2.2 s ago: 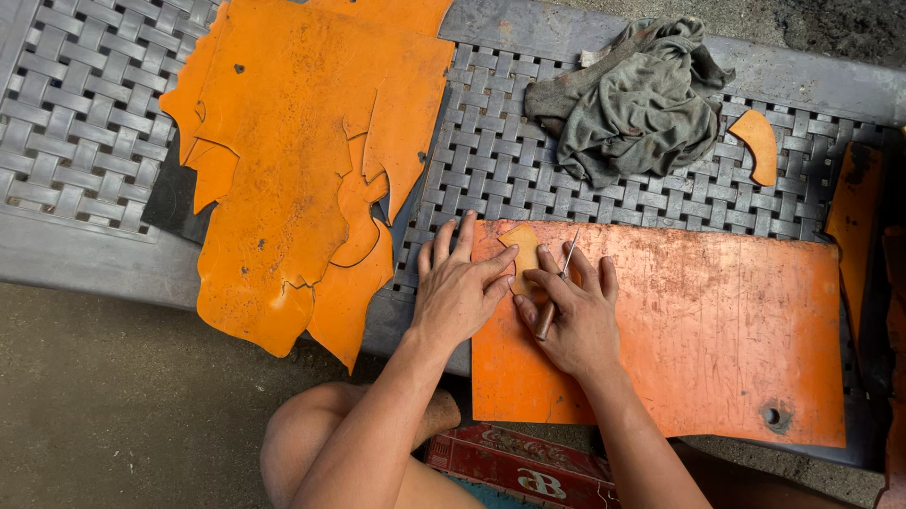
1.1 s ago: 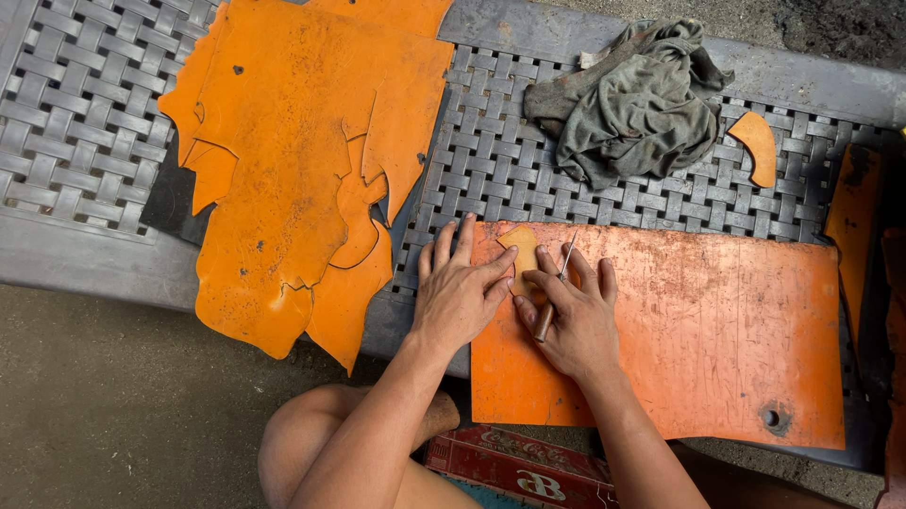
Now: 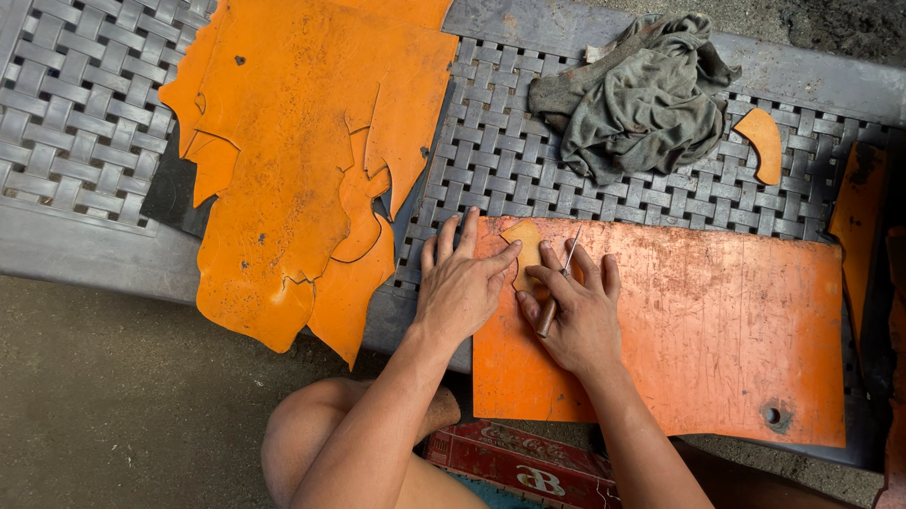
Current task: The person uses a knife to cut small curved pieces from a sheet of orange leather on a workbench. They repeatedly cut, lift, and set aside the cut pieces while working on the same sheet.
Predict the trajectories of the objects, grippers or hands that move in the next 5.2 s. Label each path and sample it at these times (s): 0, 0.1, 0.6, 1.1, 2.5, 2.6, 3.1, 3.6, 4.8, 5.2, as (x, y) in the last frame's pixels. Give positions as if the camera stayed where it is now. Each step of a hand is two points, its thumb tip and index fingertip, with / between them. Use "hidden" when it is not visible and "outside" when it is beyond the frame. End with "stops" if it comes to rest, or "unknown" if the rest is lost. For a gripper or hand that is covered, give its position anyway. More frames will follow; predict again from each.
wooden-handled awl: (553, 300) (553, 300) (553, 301) (582, 303) (592, 336) (609, 355) (533, 376) (548, 375) (507, 219) (480, 217)
small curved tan template piece: (527, 249) (526, 249) (526, 249) (528, 248) (530, 252) (527, 252) hidden hidden (524, 275) (523, 273)
left hand: (501, 275)/(516, 252) (499, 274)/(517, 251) (509, 272)/(519, 250) (509, 281)/(521, 252) (507, 275)/(522, 245) (510, 271)/(511, 265) (534, 254)/(529, 262) (537, 262)/(536, 267) (556, 266)/(557, 263) (548, 269)/(546, 268)
right hand: (517, 296)/(531, 270) (517, 297)/(531, 270) (518, 297)/(530, 271) (559, 277)/(553, 267) (570, 301)/(550, 312) (589, 317)/(559, 319) (519, 341)/(522, 316) (533, 339)/(534, 324) (483, 240)/(489, 239) (443, 230)/(452, 221)

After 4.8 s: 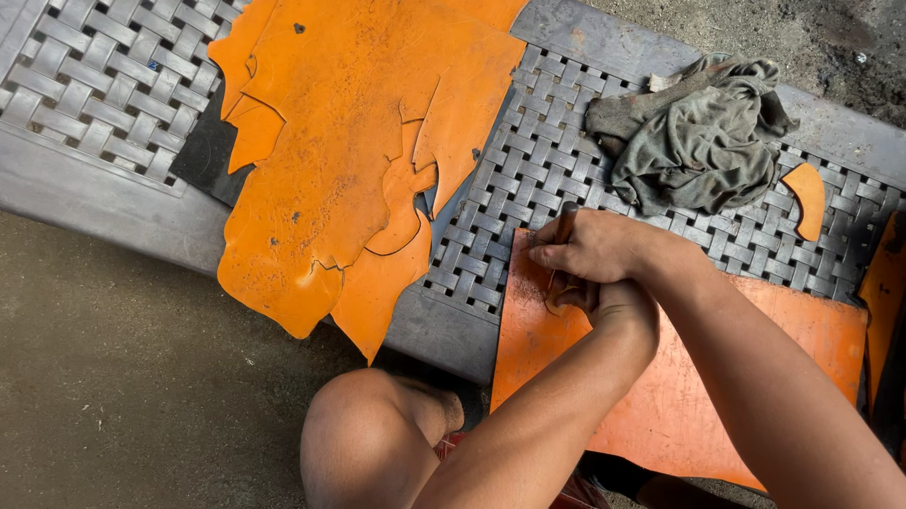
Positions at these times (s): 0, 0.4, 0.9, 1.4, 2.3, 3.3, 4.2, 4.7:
wooden-handled awl: (562, 236) (541, 231) (590, 189) (594, 191) (797, 438) (636, 358) (632, 344) (634, 346)
small curved tan template piece: (556, 293) (559, 291) (559, 282) (558, 282) (552, 338) (611, 293) (612, 275) (613, 275)
left hand: (591, 289)/(593, 286) (586, 291)/(583, 290) (568, 296)/(562, 293) (561, 295)/(565, 275) (514, 377)/(530, 328) (610, 327)/(613, 290) (598, 299)/(605, 270) (600, 300)/(605, 270)
right hand: (535, 255)/(538, 254) (502, 240)/(508, 231) (557, 198)/(566, 219) (554, 198)/(566, 224) (764, 398)/(744, 397) (602, 344)/(623, 315) (602, 322)/(616, 301) (602, 322)/(616, 301)

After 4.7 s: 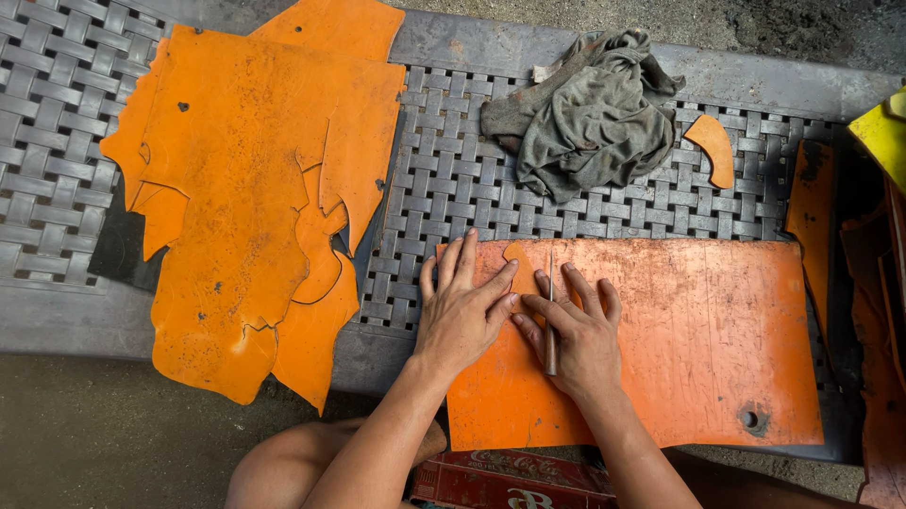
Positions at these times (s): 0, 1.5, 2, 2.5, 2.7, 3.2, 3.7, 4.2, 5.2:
wooden-handled awl: (551, 335) (550, 337) (608, 249) (590, 242) (597, 272) (624, 391) (566, 375) (617, 363) (495, 243)
small curved tan template piece: (520, 271) (517, 272) (523, 276) (521, 269) (521, 267) (528, 276) hidden hidden (507, 295)
left hand: (513, 298)/(514, 268) (515, 302)/(514, 266) (499, 303)/(510, 271) (496, 309)/(510, 270) (499, 307)/(508, 272) (514, 281)/(505, 297) (519, 290)/(518, 293) (521, 286)/(520, 291) (559, 290)/(550, 291)
right hand: (517, 319)/(527, 296) (524, 317)/(527, 299) (581, 223)/(558, 233) (556, 227)/(540, 242) (562, 255)/(550, 270) (588, 352)/(563, 349) (537, 341)/(524, 343) (597, 330)/(595, 337) (471, 274)/(470, 268)

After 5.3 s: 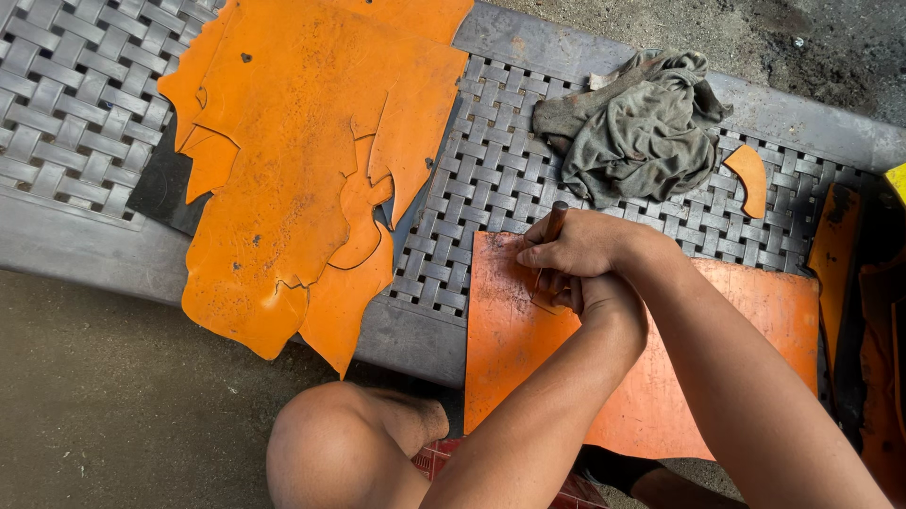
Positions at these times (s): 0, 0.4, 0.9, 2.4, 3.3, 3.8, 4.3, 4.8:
wooden-handled awl: (551, 235) (552, 233) (507, 247) (553, 182) (733, 221) (759, 425) (657, 434) (630, 340)
small curved tan template piece: (545, 290) (545, 291) (548, 293) (547, 279) (545, 267) (558, 344) (582, 339) (609, 279)
left hand: (602, 290)/(593, 288) (606, 287)/(594, 282) (626, 267)/(610, 257) (567, 297)/(557, 289) (562, 317)/(556, 294) (513, 358)/(540, 332) (564, 374)/(570, 329) (596, 313)/(594, 275)
right hand: (523, 261)/(522, 260) (521, 262)/(519, 259) (502, 244)/(517, 247) (527, 205)/(546, 223) (670, 207)/(657, 233) (731, 382)/(710, 382) (622, 397)/(632, 375) (601, 327)/(611, 300)

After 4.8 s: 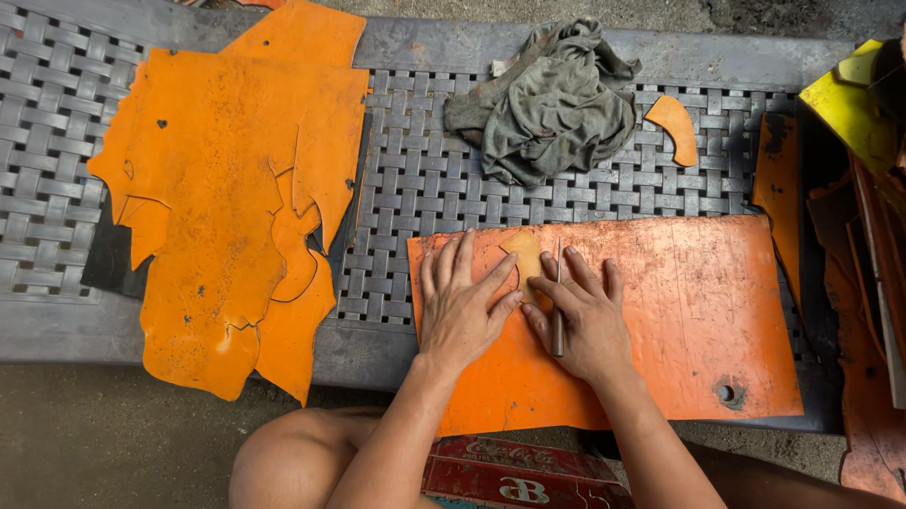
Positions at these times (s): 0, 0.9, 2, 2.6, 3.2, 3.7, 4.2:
wooden-handled awl: (558, 315) (555, 314) (556, 317) (555, 318) (613, 222) (587, 192) (598, 200)
left hand: (519, 295)/(513, 259) (517, 293)/(513, 257) (499, 285)/(512, 256) (512, 288)/(512, 257) (493, 293)/(507, 258) (495, 291)/(512, 251) (499, 286)/(513, 249)
right hand: (528, 308)/(533, 280) (524, 303)/(531, 278) (526, 304)/(529, 283) (527, 306)/(529, 284) (595, 188)/(560, 204) (553, 184)/(546, 210) (566, 186)/(552, 210)

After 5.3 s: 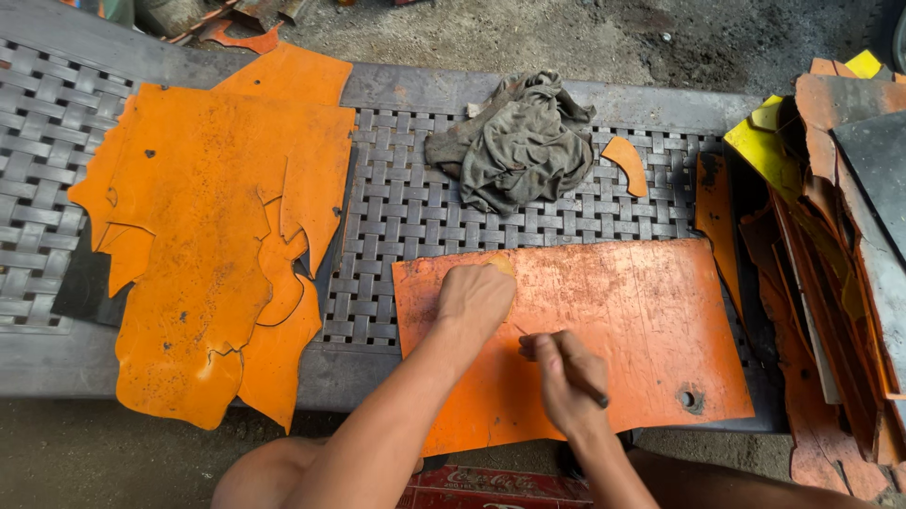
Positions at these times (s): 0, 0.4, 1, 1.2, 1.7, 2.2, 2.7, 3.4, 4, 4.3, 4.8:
wooden-handled awl: (575, 376) (514, 386) (672, 335) (630, 256) (487, 241) (481, 244) (450, 227) (511, 192) (663, 361) (714, 381) (716, 380)
small curved tan template piece: (501, 267) (496, 270) (489, 275) (487, 276) (493, 296) (495, 295) (486, 283) (491, 284) (501, 332) (511, 358) (514, 378)
left hand: (489, 291)/(488, 300) (506, 280)/(504, 288) (509, 281)/(511, 288) (515, 297)/(512, 300) (511, 303)/(507, 300) (507, 306)/(502, 297) (507, 306)/(501, 293) (509, 303)/(501, 294) (503, 373)/(501, 345) (480, 397)/(473, 360) (495, 360)/(508, 348)
right hand: (541, 338)/(531, 345) (496, 349)/(499, 336) (632, 276)/(628, 281) (571, 214)/(570, 219) (467, 271)/(461, 270) (462, 271)/(464, 263) (437, 226)/(445, 232) (502, 205)/(514, 207) (651, 331)/(654, 325) (719, 361)/(726, 357) (707, 357)/(713, 349)

